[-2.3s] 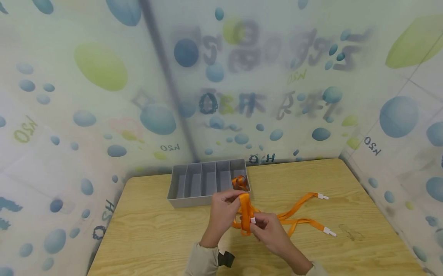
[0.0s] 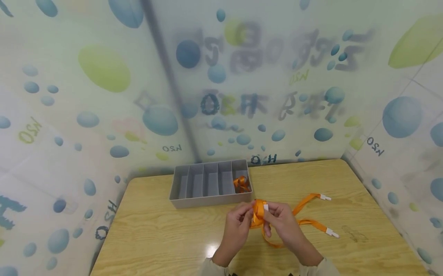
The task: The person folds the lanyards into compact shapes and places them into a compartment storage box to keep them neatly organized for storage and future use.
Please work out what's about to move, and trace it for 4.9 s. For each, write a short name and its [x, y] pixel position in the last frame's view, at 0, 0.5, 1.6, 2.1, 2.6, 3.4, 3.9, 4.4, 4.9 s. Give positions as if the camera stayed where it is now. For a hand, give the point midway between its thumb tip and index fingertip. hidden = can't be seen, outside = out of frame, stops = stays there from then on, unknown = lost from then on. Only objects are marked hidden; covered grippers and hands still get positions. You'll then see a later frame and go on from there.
orange lanyard with white clip: [259, 212] [256, 212] [252, 210] [250, 207] [250, 207] [226, 186] stops
left hand: [252, 207] [250, 212] [250, 212] [247, 210] [246, 210] [223, 190] stops
right hand: [253, 209] [250, 209] [249, 214] [249, 216] [249, 209] [249, 191] [247, 191] stops

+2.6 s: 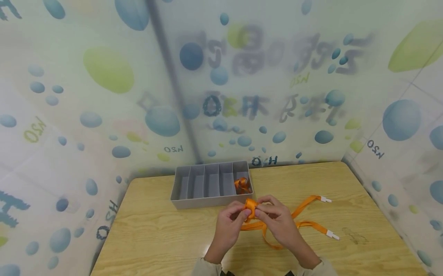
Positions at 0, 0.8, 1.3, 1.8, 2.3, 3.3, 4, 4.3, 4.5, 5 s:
orange lanyard with white clip: [251, 208] [227, 186] [224, 186] [223, 183] [225, 184] [227, 186] stops
left hand: [247, 211] [225, 190] [221, 188] [220, 188] [222, 189] [224, 185] [236, 199] [243, 209] [246, 213] [249, 221]
right hand: [250, 209] [250, 192] [247, 192] [247, 190] [246, 191] [247, 191] [264, 198] [270, 208] [274, 213] [275, 219]

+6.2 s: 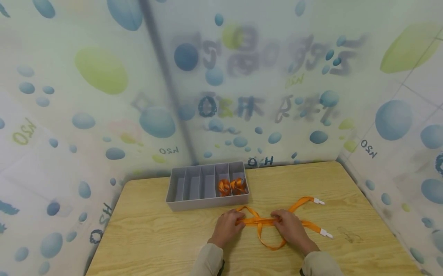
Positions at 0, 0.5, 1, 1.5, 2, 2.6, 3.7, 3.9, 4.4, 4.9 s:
orange lanyard with white clip: [270, 221] [268, 221] [271, 222] [272, 219] [273, 215] [269, 214] [266, 213] [265, 214] [260, 220] [258, 223]
left hand: [241, 220] [240, 222] [241, 220] [242, 218] [244, 216] [247, 219] [254, 217] [253, 215] [256, 213] [259, 215]
right hand: [268, 220] [267, 221] [266, 220] [265, 217] [267, 211] [266, 212] [260, 198] [258, 198] [253, 199] [253, 198]

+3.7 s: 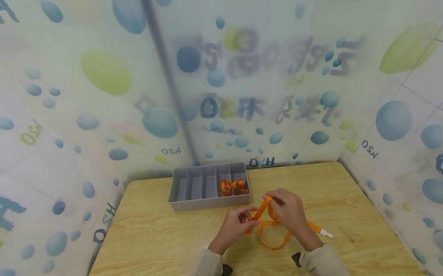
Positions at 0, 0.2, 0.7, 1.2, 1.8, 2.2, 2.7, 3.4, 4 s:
orange lanyard with white clip: [264, 205] [263, 206] [261, 211] [259, 211] [258, 212] [256, 211] [252, 214] [248, 217] [248, 214]
left hand: [255, 216] [255, 214] [257, 212] [260, 215] [259, 220] [259, 219] [246, 207] [240, 196] [242, 198]
right hand: [261, 198] [259, 198] [254, 198] [254, 197] [251, 200] [250, 202] [249, 210] [245, 234] [246, 218]

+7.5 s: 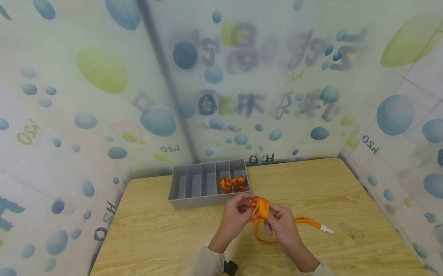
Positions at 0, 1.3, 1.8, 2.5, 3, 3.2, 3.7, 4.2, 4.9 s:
orange lanyard with white clip: [260, 208] [262, 206] [258, 204] [256, 202] [253, 201] [251, 200] [250, 201] [245, 200] [217, 187]
left hand: [254, 203] [254, 209] [251, 203] [253, 204] [250, 205] [248, 205] [246, 205] [242, 202] [215, 190]
right hand: [255, 207] [256, 204] [251, 204] [252, 206] [250, 206] [248, 206] [249, 207] [251, 205] [246, 193]

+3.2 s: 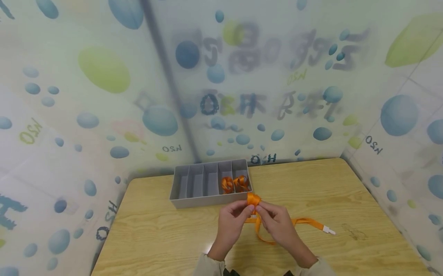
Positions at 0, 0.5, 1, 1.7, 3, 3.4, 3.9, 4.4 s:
orange lanyard with white clip: [253, 201] [252, 201] [247, 200] [219, 187] [206, 182] [208, 183] [210, 184] [211, 187]
left hand: [250, 205] [249, 205] [245, 202] [217, 190] [204, 184] [206, 184] [209, 185] [214, 188]
right hand: [250, 206] [251, 207] [253, 205] [248, 194] [246, 190] stops

